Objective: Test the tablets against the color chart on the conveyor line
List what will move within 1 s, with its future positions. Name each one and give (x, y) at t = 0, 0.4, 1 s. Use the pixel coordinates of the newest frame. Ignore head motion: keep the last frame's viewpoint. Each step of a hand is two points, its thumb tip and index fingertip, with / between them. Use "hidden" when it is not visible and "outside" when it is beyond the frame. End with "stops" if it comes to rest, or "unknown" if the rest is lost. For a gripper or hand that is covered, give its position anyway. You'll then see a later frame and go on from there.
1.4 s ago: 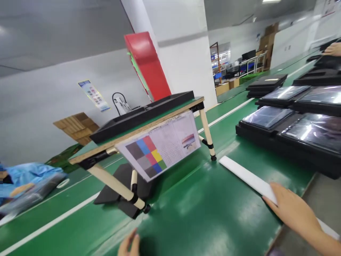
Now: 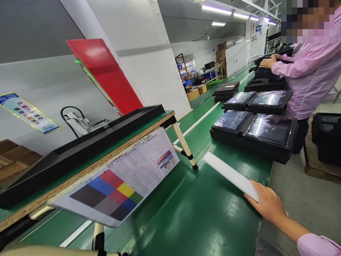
long white strip: (242, 183) (232, 177) hidden
right hand: (247, 191)/(247, 182) (238, 183)/(237, 173) unknown

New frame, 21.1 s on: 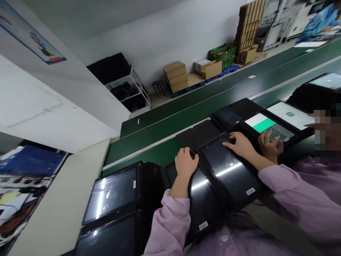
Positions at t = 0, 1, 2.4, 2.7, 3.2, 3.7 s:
black tray with two tablets: (216, 179) (206, 175) (212, 179) stops
left hand: (194, 154)/(191, 151) (193, 150)/(188, 148) (184, 228)/(191, 215) (173, 192)/(171, 182) (187, 229)/(195, 215) (176, 203)/(180, 190)
right hand: (221, 143)/(228, 140) (227, 141)/(228, 139) (265, 194)/(250, 188) (243, 150)/(241, 139) (261, 165)/(252, 158) (260, 161)/(253, 154)

